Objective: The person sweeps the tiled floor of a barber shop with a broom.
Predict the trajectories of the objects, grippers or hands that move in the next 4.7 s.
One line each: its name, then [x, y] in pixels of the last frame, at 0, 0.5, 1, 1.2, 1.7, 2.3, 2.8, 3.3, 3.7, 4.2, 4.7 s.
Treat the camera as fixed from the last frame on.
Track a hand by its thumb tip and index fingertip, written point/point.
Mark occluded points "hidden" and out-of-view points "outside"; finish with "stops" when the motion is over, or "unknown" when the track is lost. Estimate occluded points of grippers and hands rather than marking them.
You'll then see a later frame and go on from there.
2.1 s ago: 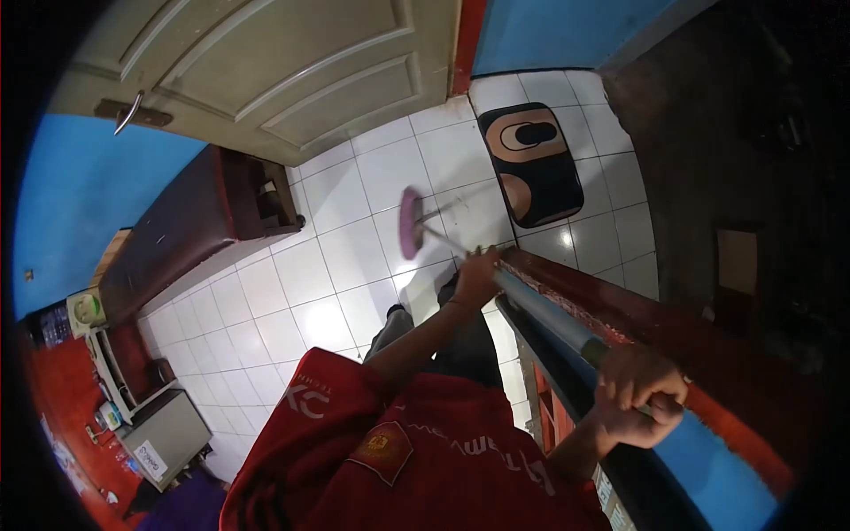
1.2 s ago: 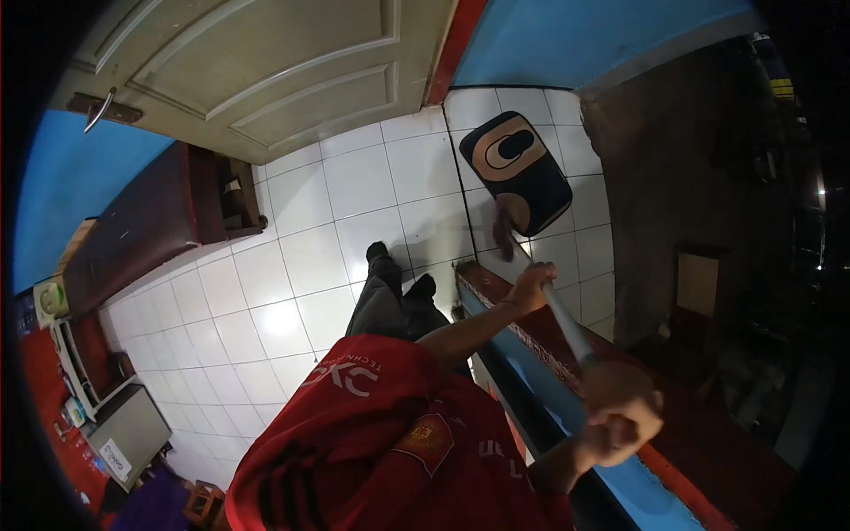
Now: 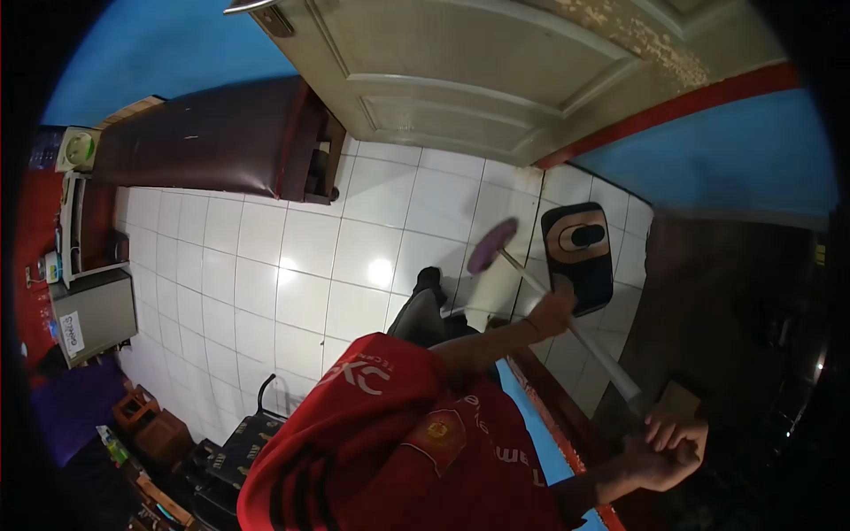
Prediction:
broom with purple bristles: [560, 313] [547, 237] [645, 253] [643, 287] [629, 341] [479, 454] [255, 301] [224, 85] [196, 69] [207, 103] [196, 96]
long brown padded bench: [206, 139] [206, 139] [206, 139] [206, 139] [206, 139] [206, 139] [206, 139] [206, 139] [196, 151] [208, 176] [204, 185]
olive paneled door: [485, 73] [485, 73] [485, 73] [485, 73] [485, 73] [485, 73] [485, 73] [485, 73] [441, 22] [445, 61] [392, 43]
left hand: [566, 323]/[567, 310] [501, 237]/[509, 223] [622, 272]/[625, 263] [617, 307]/[618, 298] [610, 352]/[613, 343] [474, 323]/[460, 297] [287, 339]/[285, 337] [272, 245]/[266, 233] [265, 149]/[260, 135] [310, 111]/[306, 97] [291, 131]/[292, 120]
right hand: [688, 438]/[671, 443] [705, 336]/[692, 336] [761, 344]/[750, 347] [764, 373]/[751, 378] [748, 392]/[738, 389] [576, 481]/[581, 367] [184, 196]/[202, 185] [225, 15]/outside [213, 35]/[208, 27] [184, 81]/[208, 60] [195, 55]/[198, 44]

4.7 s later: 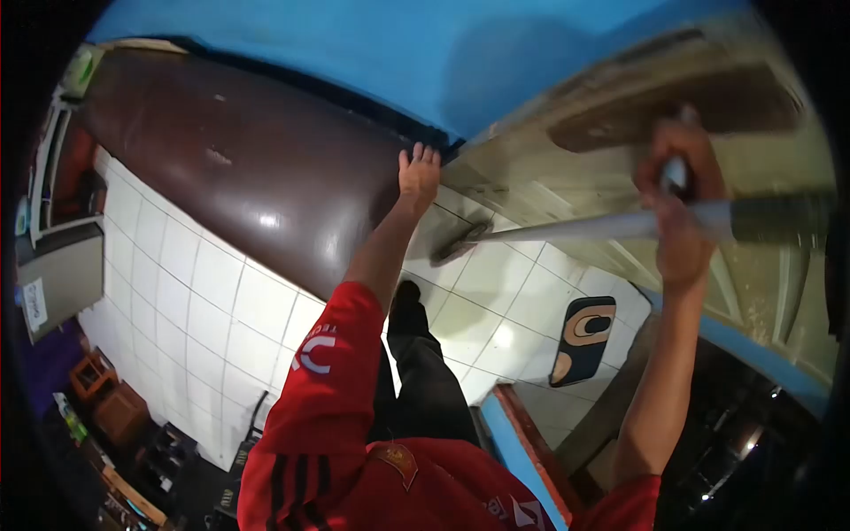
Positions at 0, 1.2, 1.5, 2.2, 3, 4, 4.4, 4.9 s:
broom with purple bristles: [598, 228] [486, 254] [298, 446] [204, 409] [138, 302] [101, 243] [93, 206] [75, 216]
long brown padded bench: [239, 166] [203, 188] [235, 106] stops
olive paneled door: [651, 199] [258, 72] stops
left hand: [432, 169]/[435, 154] [312, 370]/[306, 365] [304, 416]/[310, 412] [316, 487]/[320, 485] [176, 418]/[180, 417] [83, 303]/[86, 302] [73, 262]/[76, 262] [72, 150]/[75, 155]
right hand: [658, 173]/[655, 138] [515, 191]/[511, 189] [282, 449]/[287, 443] [211, 420]/[216, 409] [142, 318]/[147, 319] [102, 263]/[109, 260] [89, 221]/[96, 220] [80, 206]/[84, 210]

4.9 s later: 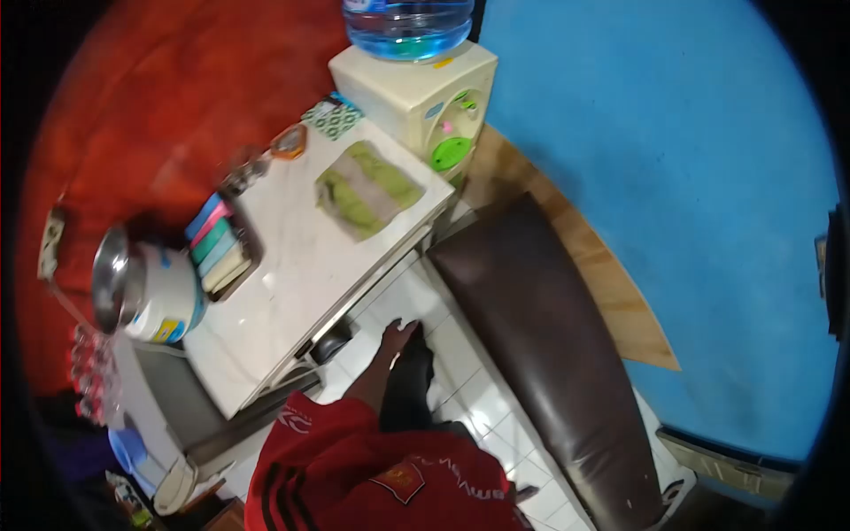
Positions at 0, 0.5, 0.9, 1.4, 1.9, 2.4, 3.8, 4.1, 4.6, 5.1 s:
broom with purple bristles: [523, 495] [485, 475] [481, 495] [487, 521] outside outside outside outside outside outside
long brown padded bench: [558, 352] [541, 326] [540, 355] [533, 415] [530, 449] [565, 427] stops
left hand: [414, 324]/[399, 324] [449, 247]/[442, 247] [441, 255]/[431, 249] [385, 310]/[377, 308] [357, 358]/[346, 351] outside unknown
right hand: [494, 469]/[497, 473] [470, 487]/[464, 484] [450, 506]/[453, 505] [440, 527]/[445, 523] outside [366, 529]/[357, 524] outside outside outside outside

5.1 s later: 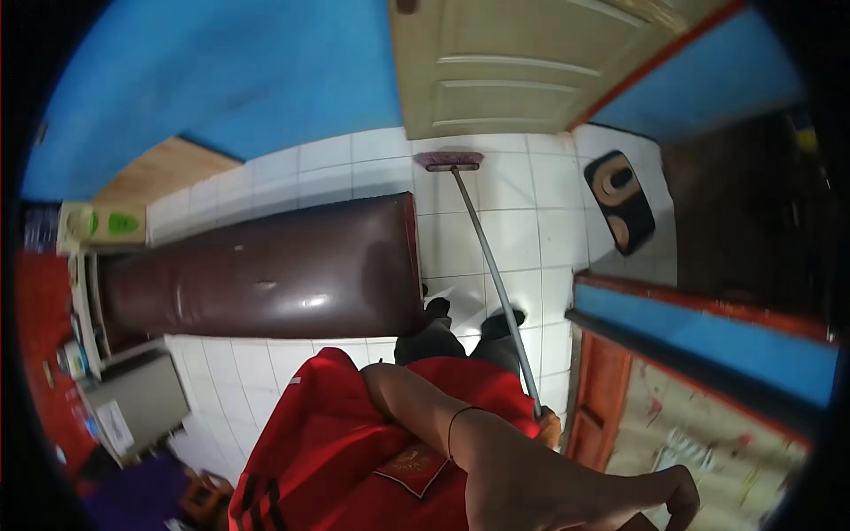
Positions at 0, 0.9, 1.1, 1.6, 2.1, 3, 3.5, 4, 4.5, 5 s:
broom with purple bristles: [493, 265] [426, 168] [363, 148] [225, 159] [158, 194] [190, 201] [213, 192] [187, 213] [250, 188] [158, 204]
long brown padded bench: [272, 272] [272, 272] [243, 282] [207, 286] [219, 300] stops
left hand: outside [441, 228]/[440, 234] [407, 257]/[413, 259] [381, 262]/[388, 263] [257, 235]/[251, 266] [172, 269]/[170, 286] [172, 270]/[171, 287] unknown
right hand: [532, 405]/[538, 415] [552, 178]/[563, 176] [485, 124]/[495, 116] [298, 116]/[307, 111] [176, 185]/[180, 180] [212, 187]/[218, 185] [230, 176]/[240, 173] [200, 204]/[210, 200] [266, 155]/[275, 144] [167, 197]/[166, 194]

